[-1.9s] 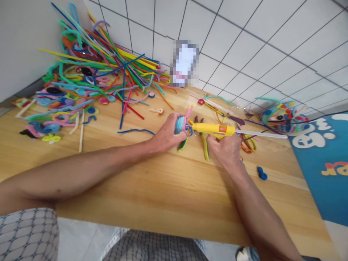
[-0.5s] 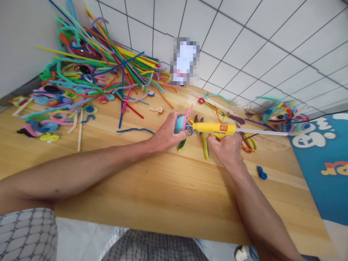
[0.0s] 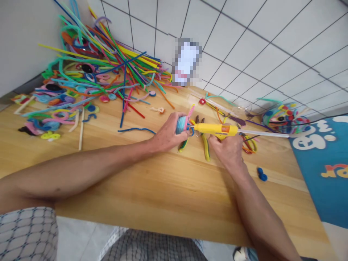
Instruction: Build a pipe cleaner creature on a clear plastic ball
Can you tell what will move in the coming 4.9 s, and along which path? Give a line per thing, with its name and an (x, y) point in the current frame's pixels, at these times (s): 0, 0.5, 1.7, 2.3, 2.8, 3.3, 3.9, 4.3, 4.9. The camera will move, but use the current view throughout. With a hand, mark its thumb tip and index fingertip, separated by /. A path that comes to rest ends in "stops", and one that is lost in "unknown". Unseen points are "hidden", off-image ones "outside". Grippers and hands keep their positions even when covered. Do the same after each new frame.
yellow hot glue gun: (221, 130) (221, 130) (221, 129) (255, 129) (306, 167) (291, 164) stops
right hand: (215, 136)/(215, 133) (214, 136)/(214, 133) (214, 135)/(214, 132) (233, 132)/(236, 135) (287, 162)/(287, 167) (280, 163)/(284, 167) (201, 150)/(201, 141) (190, 138)/(191, 133) (191, 141)/(189, 132)

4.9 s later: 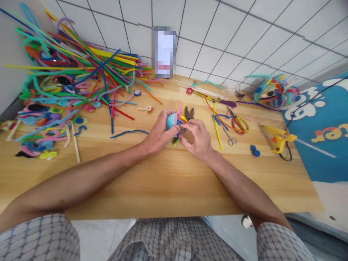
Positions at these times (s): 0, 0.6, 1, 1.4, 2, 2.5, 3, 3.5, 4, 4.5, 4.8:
left hand: (178, 127)/(175, 114) (180, 131)/(177, 115) (180, 132)/(178, 115) (179, 132)/(178, 113) (179, 128)/(178, 113) (177, 125)/(178, 112) (181, 131)/(178, 110) (179, 135)/(180, 109) (182, 128)/(178, 109) (179, 132)/(179, 112) (179, 132)/(180, 112)
right hand: (182, 133)/(178, 126) (183, 136)/(175, 127) (183, 136)/(175, 127) (182, 133)/(175, 124) (181, 132)/(174, 122) (181, 131)/(174, 118) (181, 131)/(174, 118) (182, 131)/(175, 118) (181, 131)/(175, 117) (183, 133)/(176, 125) (183, 135)/(177, 126)

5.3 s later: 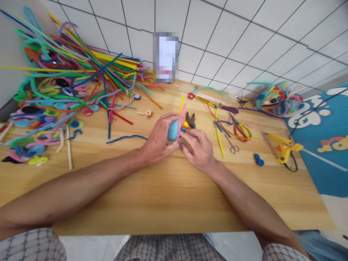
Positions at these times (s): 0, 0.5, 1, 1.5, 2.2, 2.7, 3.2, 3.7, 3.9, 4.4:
pipe cleaner creature ball with pink ears: (175, 130) (175, 130) (174, 130) (174, 129) (173, 130) (175, 129) (177, 127) (181, 127) (182, 127) (191, 117)
left hand: (179, 139)/(181, 119) (178, 139)/(181, 119) (177, 138)/(180, 118) (177, 138)/(179, 119) (178, 138)/(180, 119) (175, 133)/(178, 117) (180, 140)/(178, 115) (185, 145)/(183, 113) (186, 145)/(183, 112) (191, 136)/(193, 94)
right hand: (183, 142)/(176, 133) (183, 142)/(176, 133) (182, 141)/(175, 131) (182, 141)/(174, 132) (182, 140)/(175, 132) (182, 140)/(174, 132) (184, 137)/(181, 125) (185, 135)/(186, 119) (185, 135)/(187, 118) (196, 126)/(197, 104)

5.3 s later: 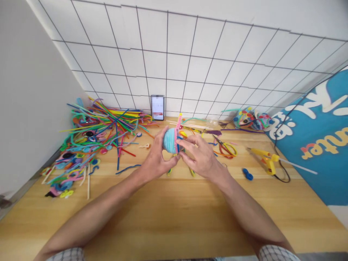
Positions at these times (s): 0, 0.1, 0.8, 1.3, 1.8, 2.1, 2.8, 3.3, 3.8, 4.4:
left hand: (178, 155)/(167, 127) (178, 154)/(168, 128) (174, 150)/(165, 130) (174, 149)/(165, 130) (175, 148)/(165, 130) (175, 149)/(165, 130) (172, 146)/(165, 134) (171, 144)/(164, 135) (169, 143)/(163, 136) (166, 142)/(162, 134)
right hand: (182, 150)/(175, 142) (181, 150)/(174, 142) (179, 150)/(171, 145) (179, 151)/(170, 144) (178, 152)/(170, 143) (178, 153)/(169, 144) (179, 151)/(172, 146) (178, 150)/(171, 145) (178, 148)/(182, 137) (174, 150)/(183, 134)

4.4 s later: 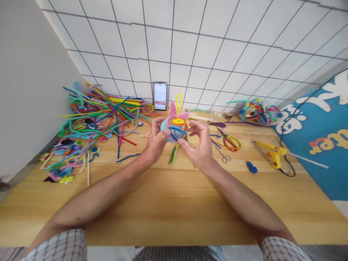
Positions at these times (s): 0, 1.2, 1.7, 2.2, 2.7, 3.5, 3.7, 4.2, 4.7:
pipe cleaner creature ball with pink ears: (176, 129) (187, 148) (187, 148) (188, 149) (189, 151) stops
left hand: (170, 129)/(165, 122) (180, 155)/(180, 140) (180, 155)/(181, 141) (181, 156)/(182, 142) (183, 159)/(183, 145) stops
right hand: (178, 138)/(188, 122) (188, 159)/(192, 142) (191, 159)/(192, 143) (187, 161)/(193, 143) (184, 162)/(195, 145) stops

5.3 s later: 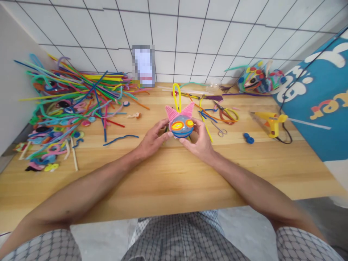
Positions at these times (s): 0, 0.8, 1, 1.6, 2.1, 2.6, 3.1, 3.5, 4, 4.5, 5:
pipe cleaner creature ball with pink ears: (181, 127) (177, 126) (178, 126) (178, 126) (179, 125) (178, 118) (177, 120) (177, 123) (178, 126) stops
left hand: (174, 134)/(174, 123) (177, 136)/(173, 122) (174, 136)/(170, 121) (152, 115)/(151, 126) (170, 127)/(168, 122) (169, 125)/(169, 120) (174, 131)/(166, 114) (183, 135)/(176, 120) (182, 138)/(176, 120) (181, 135)/(175, 122) (182, 136)/(178, 122)
right hand: (178, 139)/(188, 119) (181, 132)/(182, 121) (181, 132)/(184, 121) (194, 122)/(192, 120) (184, 112)/(186, 113) (181, 102)/(187, 110) (180, 103)/(186, 113) (181, 105)/(183, 112) (189, 124)/(191, 118) (182, 131)/(184, 122) (176, 128)/(181, 119)

